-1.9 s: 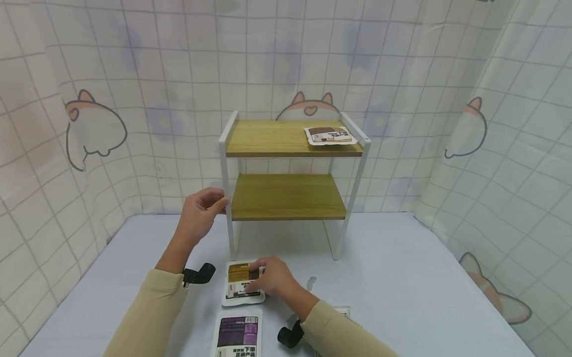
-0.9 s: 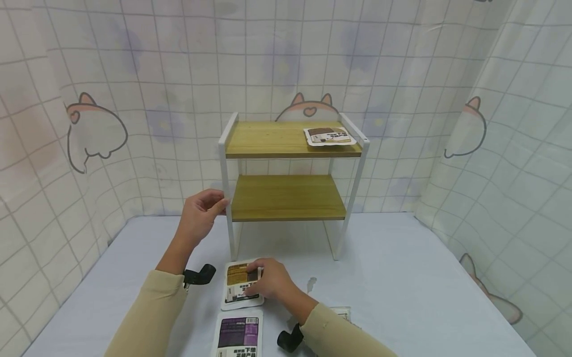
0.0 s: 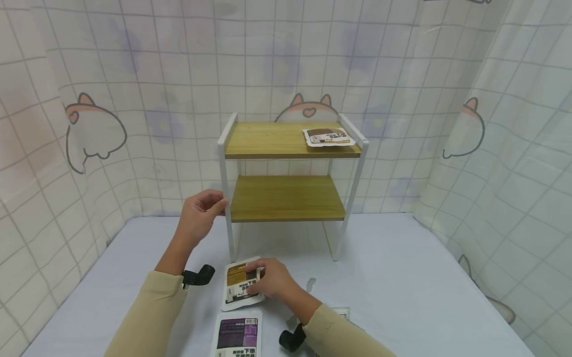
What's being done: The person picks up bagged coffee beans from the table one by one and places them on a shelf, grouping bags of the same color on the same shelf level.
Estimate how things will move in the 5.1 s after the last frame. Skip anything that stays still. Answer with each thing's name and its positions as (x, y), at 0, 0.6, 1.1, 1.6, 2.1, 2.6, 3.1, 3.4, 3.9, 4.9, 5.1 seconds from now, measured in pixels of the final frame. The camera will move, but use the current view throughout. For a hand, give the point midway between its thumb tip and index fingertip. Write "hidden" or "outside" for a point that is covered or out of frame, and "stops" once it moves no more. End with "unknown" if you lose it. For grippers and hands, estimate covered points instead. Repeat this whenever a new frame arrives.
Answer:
white coffee bag with yellow-brown label: (242, 284) (244, 282) (246, 281) (248, 282) (247, 283) (248, 283) (247, 281) (248, 280) (247, 278) (249, 274) (249, 273)
right hand: (247, 278) (250, 276) (252, 275) (252, 276) (253, 276) (253, 276) (253, 275) (253, 275) (253, 272) (256, 270) (257, 269)

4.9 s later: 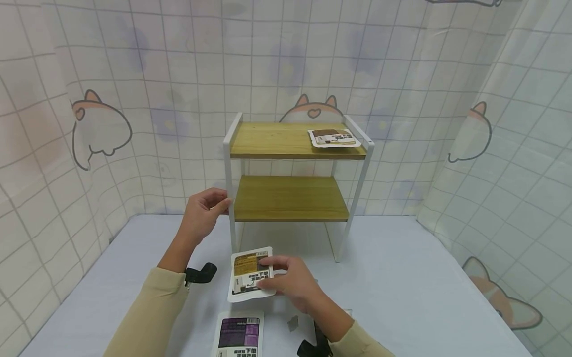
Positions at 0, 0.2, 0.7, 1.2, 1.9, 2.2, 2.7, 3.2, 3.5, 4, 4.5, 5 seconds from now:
white coffee bag with yellow-brown label: (252, 274) (252, 273) (253, 268) (255, 261) (255, 252) (255, 248) (257, 239) (256, 225) (256, 213) (256, 202) (256, 195) (257, 190)
right hand: (259, 270) (260, 268) (261, 265) (263, 259) (264, 251) (264, 247) (266, 238) (266, 226) (266, 215) (267, 205) (267, 198) (268, 192)

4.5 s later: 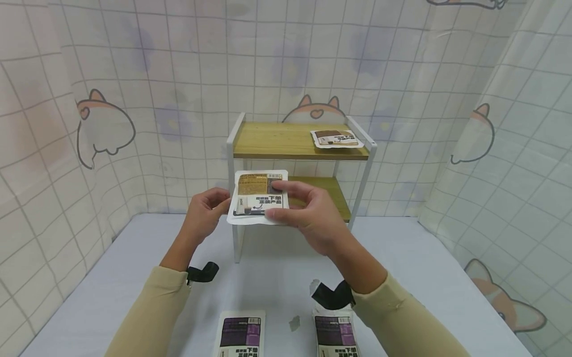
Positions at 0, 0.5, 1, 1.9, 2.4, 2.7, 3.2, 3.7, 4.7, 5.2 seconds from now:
white coffee bag with yellow-brown label: (259, 195) (260, 190) (262, 181) (262, 164) (260, 159) (260, 157) (262, 155) (263, 156) (263, 149) (263, 147)
right hand: (270, 198) (271, 192) (272, 183) (272, 167) (269, 161) (268, 159) (269, 160) (269, 161) (269, 157) (268, 155)

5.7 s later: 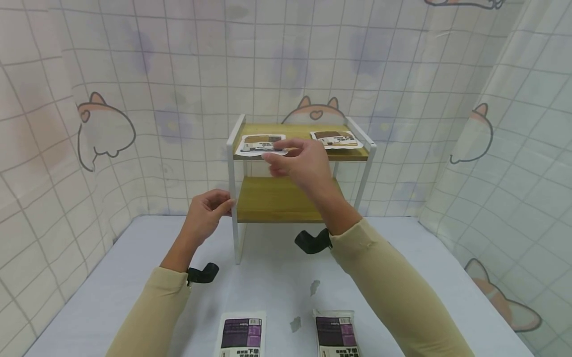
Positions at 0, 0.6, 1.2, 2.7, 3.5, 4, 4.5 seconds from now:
right hand: (268, 153) (267, 153) (266, 151) (273, 163) (289, 213) (301, 243) (319, 273)

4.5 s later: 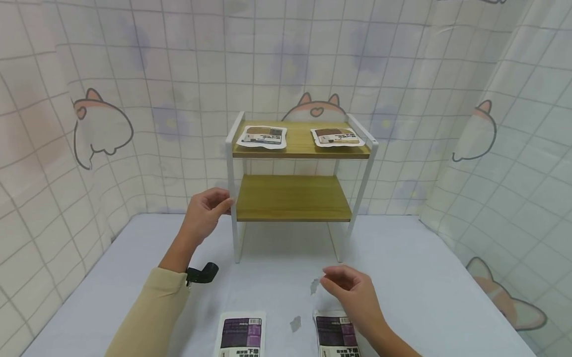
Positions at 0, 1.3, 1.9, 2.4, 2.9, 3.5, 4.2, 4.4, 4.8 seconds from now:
right hand: (319, 272) (334, 314) (336, 322) (336, 325) (334, 330) stops

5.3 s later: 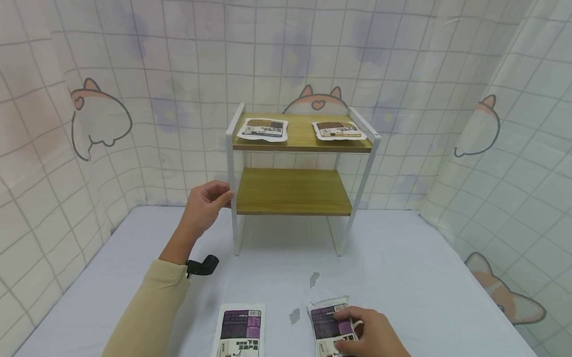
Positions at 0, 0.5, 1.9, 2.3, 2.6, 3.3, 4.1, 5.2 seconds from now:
white coffee bag with purple label: (333, 330) (330, 327) (325, 313) (326, 303) (325, 295) (325, 282) (326, 261) (330, 235)
right hand: (333, 326) (331, 322) (324, 303) (324, 296) (325, 289) (325, 277) (326, 257) (332, 231)

